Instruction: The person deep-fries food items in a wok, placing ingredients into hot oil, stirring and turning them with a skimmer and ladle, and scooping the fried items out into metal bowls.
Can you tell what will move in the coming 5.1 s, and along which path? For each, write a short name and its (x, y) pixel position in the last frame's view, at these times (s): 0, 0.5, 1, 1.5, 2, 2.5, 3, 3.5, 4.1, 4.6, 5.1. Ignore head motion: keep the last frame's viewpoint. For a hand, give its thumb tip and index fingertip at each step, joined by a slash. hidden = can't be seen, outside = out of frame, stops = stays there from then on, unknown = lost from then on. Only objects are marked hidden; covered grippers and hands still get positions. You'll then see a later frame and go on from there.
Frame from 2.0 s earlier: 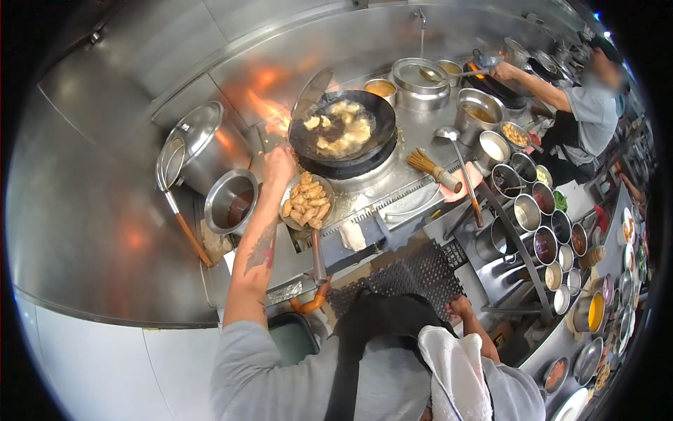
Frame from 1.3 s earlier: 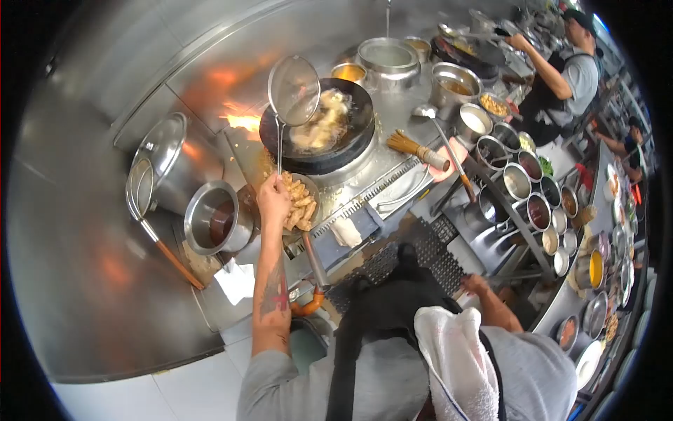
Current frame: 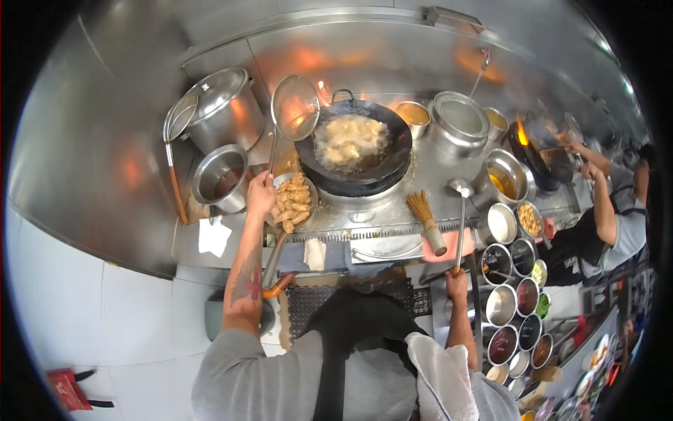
wire mesh strainer with metal handle: (294, 107) (312, 116) (361, 106) (307, 92) (342, 155) (368, 147) (338, 159) (186, 191) (184, 199) (184, 191) (356, 337)
long steel ladle with wooden grip: (460, 188) (442, 142) (444, 117) (384, 104) (386, 137) (434, 127) (443, 186) stops
batch of pale battered pieces: (350, 140) (350, 140) (362, 146) (342, 142) (359, 154) (371, 145) (343, 153) (190, 185) (187, 192) (187, 185) (369, 318)
left hand: (269, 175)/(270, 174) (286, 162)/(287, 164) (292, 151)/(295, 146) (255, 123)/(257, 125) (272, 163)/(277, 165) (307, 183)/(311, 187) (291, 192)/(295, 196) (177, 229)/(181, 230) (178, 237)/(181, 238) (172, 230)/(178, 231) (206, 340)/(220, 334)
right hand: (447, 273)/(452, 275) (446, 266)/(446, 260) (443, 227)/(450, 221) (418, 185)/(423, 182) (410, 236)/(415, 233) (431, 243)/(437, 237) (448, 287)/(468, 277) (349, 377)/(358, 370) (329, 413)/(338, 406) (326, 419)/(334, 412) outside

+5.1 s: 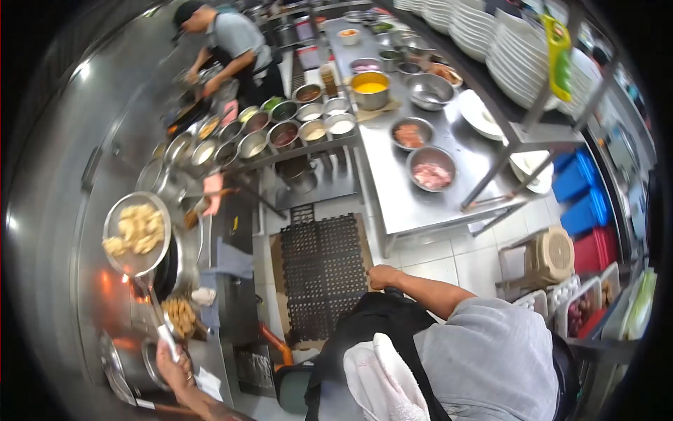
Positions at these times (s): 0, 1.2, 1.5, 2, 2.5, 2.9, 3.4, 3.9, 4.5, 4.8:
wire mesh strainer with metal handle: (137, 234) (195, 146) (120, 345) (131, 363) (138, 337) (154, 332) (156, 323) (125, 282) (129, 270) (126, 280)
perforated steel skimmer: (178, 318) (178, 318) (178, 318) (180, 317) (136, 311) (147, 300) (120, 228) (166, 180) (194, 178) (206, 198)
batch of golden chicken wings: (178, 317) (178, 317) (178, 317) (177, 317) (135, 312) (162, 322) (163, 318) (131, 284) (138, 269) (142, 266)
left hand: (164, 343)/(166, 335) (222, 234)/(227, 227) (168, 368)/(168, 366) (174, 387)/(175, 385) (178, 365)/(180, 363) (193, 358)/(195, 354) (200, 359)/(200, 354) (149, 333)/(153, 331) (139, 299)/(142, 301) (135, 302)/(136, 304)
right hand: (375, 282)/(376, 279) (369, 276)/(363, 271) (256, 294)/(255, 291) (189, 328)/(193, 328) (153, 308)/(155, 307) (176, 299)/(170, 289) (151, 260)/(153, 256) (183, 209)/(185, 209) (215, 217)/(216, 216) (231, 243)/(234, 243)

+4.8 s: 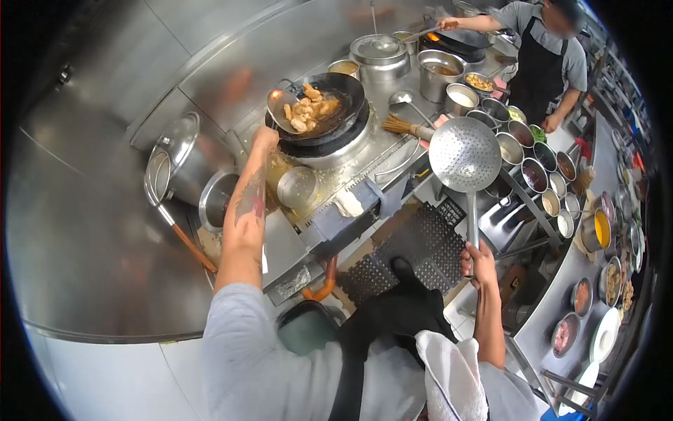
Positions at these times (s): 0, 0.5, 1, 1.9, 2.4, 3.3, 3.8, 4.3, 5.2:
wire mesh strainer with metal handle: (288, 109) (245, 94) (265, 102) (313, 92) (276, 103) (302, 89) (231, 129) (214, 197) (214, 197)
perforated steel skimmer: (465, 155) (316, 182) (293, 184) stops
left hand: (274, 137)/(272, 139) (237, 144)/(239, 147) (261, 140)/(260, 143) (280, 117)/(277, 121) (272, 155)/(272, 155) (289, 148)/(289, 148) (261, 200)/(265, 197) (313, 286)/(326, 287) (417, 215)/(417, 221)
right hand: (469, 241)/(470, 242) (356, 244)/(359, 245) (345, 237)/(347, 239) (461, 253)/(458, 251) (465, 296)/(466, 287) (471, 312)/(474, 303) (475, 303)/(475, 292) (468, 301)/(467, 292) (432, 236)/(440, 225)

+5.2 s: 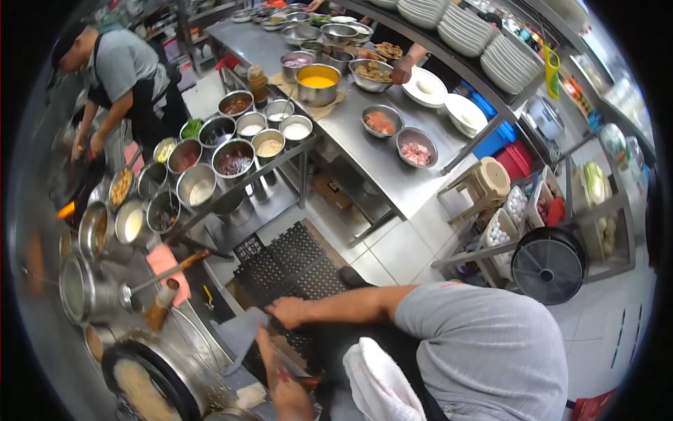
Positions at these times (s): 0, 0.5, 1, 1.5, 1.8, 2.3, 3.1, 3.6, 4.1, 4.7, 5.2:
wire mesh strainer with metal handle: outside outside outside outside outside outside (98, 377) (111, 374) (152, 397) (113, 371) (92, 371)
batch of golden chicken wings: (142, 390) (142, 390) (142, 390) (142, 390) (142, 390) (142, 390) (142, 390) (142, 390) (153, 412) (144, 411) (153, 420)
left hand: (257, 321)/(263, 318) (257, 336)/(261, 336) (325, 356)/(322, 356) (371, 356)/(361, 355) (376, 370)/(378, 371) outside (280, 410)/(281, 399) (228, 343)/(233, 338) (323, 362)/(325, 359) (335, 375)/(337, 371) (342, 372)/(346, 367)
right hand: (287, 321)/(274, 308) (281, 362)/(258, 355) (368, 230)/(360, 222) (387, 220)/(385, 216) (377, 222)/(374, 217) (346, 311)/(336, 307) (123, 369)/(117, 363) (105, 343)/(106, 345) (134, 357)/(138, 361) (126, 357)/(130, 356) (97, 342)/(100, 340)

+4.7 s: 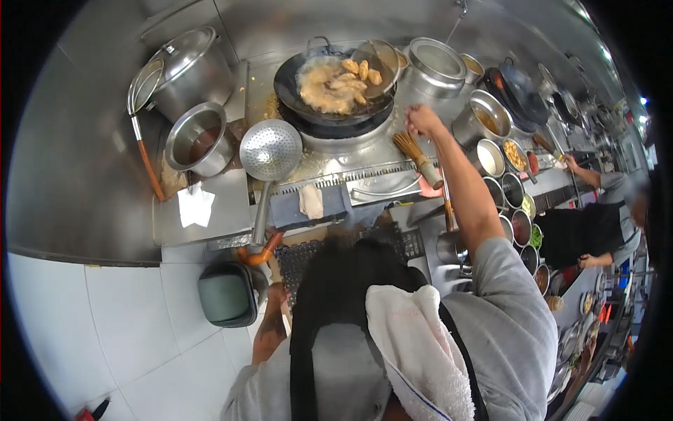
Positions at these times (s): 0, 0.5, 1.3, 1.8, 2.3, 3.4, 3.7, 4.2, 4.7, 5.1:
wire mesh strainer with metal handle: (373, 69) (381, 46) (345, 93) (379, 75) (392, 62) (413, 86) (384, 42) (401, 63) (436, 79) (335, 43)
batch of golden chicken wings: (339, 83) (332, 89) (322, 93) (338, 84) stops
left hand: (286, 282)/(288, 285) (286, 290)/(287, 295) (285, 287)/(290, 289) (285, 295)/(288, 299) (294, 299)/(291, 302) (308, 268)/(304, 272) (367, 236)/(361, 240) (340, 240)/(340, 244) (438, 173)/(435, 176) (328, 121)/(329, 116)
right hand: (406, 109)/(403, 112) (428, 87)/(427, 90) (410, 122)/(402, 120) (411, 119)/(409, 119) (416, 105)/(413, 106) (432, 131)/(434, 133) (421, 100)/(421, 95) (445, 116)/(439, 115) (445, 134)/(442, 132) (445, 182)/(454, 174)

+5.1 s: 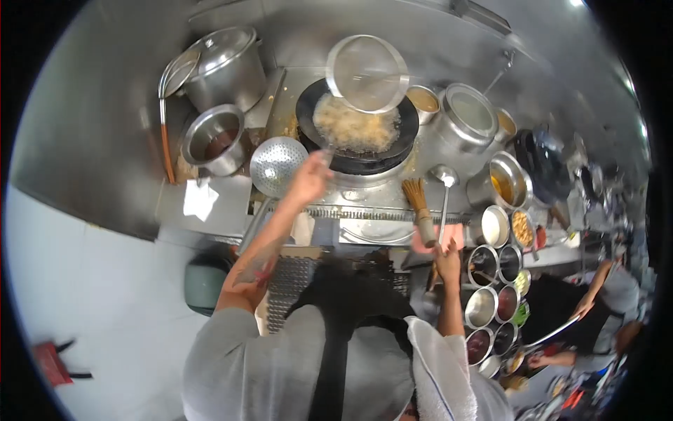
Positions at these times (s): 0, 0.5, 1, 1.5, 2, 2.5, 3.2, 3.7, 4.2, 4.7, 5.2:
wire mesh strainer with metal handle: (367, 74) (332, 103) (357, 122) (334, 95) (333, 105) (327, 89) (326, 94) (350, 125) (341, 84) (336, 82) (356, 133)
long steel ladle with wooden grip: (444, 176) (447, 173) (427, 106) (377, 98) (346, 98) (338, 100) (381, 113) (367, 116) (399, 94) (370, 88) (384, 118)
batch of golden chicken wings: (356, 124) (356, 124) (378, 129) (388, 141) (388, 141) (388, 141) (385, 140) (382, 134) (377, 132) (369, 124) (369, 135)
left hand: (325, 163)/(329, 156) (278, 116)/(280, 120) (296, 150)/(301, 151) (291, 135)/(294, 138) (300, 142)/(305, 143) (303, 130)/(308, 132) (276, 123)/(274, 128) (294, 157)/(296, 158) (293, 129)/(289, 131) (283, 106)/(281, 107) (280, 134)/(283, 138)
right hand: (434, 245)/(447, 238) (431, 262)/(435, 268) (440, 231)/(441, 232) (401, 188)/(401, 191) (382, 180)/(381, 183) (378, 180)/(376, 183) (470, 211)/(468, 193) (432, 221)/(432, 204) (437, 179)/(437, 182) (416, 142)/(414, 139) (412, 219)/(418, 205)

